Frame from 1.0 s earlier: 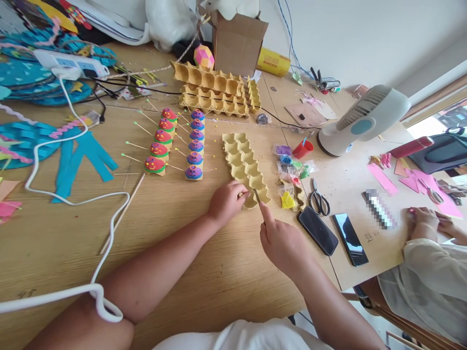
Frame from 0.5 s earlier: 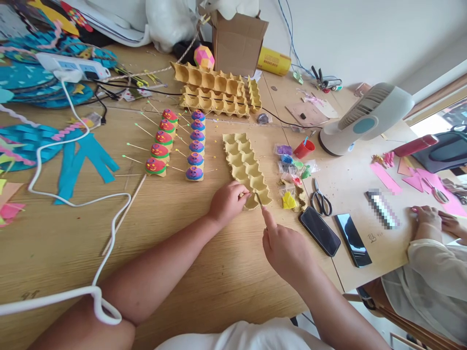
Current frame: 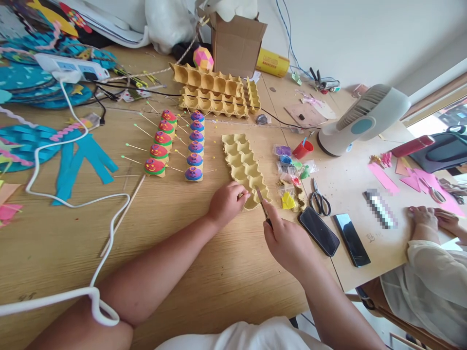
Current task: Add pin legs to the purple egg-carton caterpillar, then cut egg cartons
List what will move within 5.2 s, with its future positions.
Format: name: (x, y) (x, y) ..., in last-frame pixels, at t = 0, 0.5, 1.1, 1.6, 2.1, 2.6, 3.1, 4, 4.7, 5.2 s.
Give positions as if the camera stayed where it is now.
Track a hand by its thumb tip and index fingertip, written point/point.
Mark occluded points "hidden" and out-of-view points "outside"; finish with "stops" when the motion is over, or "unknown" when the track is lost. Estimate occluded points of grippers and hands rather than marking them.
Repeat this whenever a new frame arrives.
utility knife: (263, 207) (259, 203) (256, 197) (255, 194) (255, 195) (256, 196) (261, 206) (262, 207) (261, 205) (263, 211)
right hand: (269, 224)/(264, 204) (264, 219)/(261, 200) (261, 218)/(259, 200) (259, 212)/(258, 195) (260, 213)/(258, 197) (261, 217)/(260, 198) (268, 229)/(263, 209) (269, 224)/(264, 205) (268, 225)/(264, 206) (270, 231)/(265, 212)

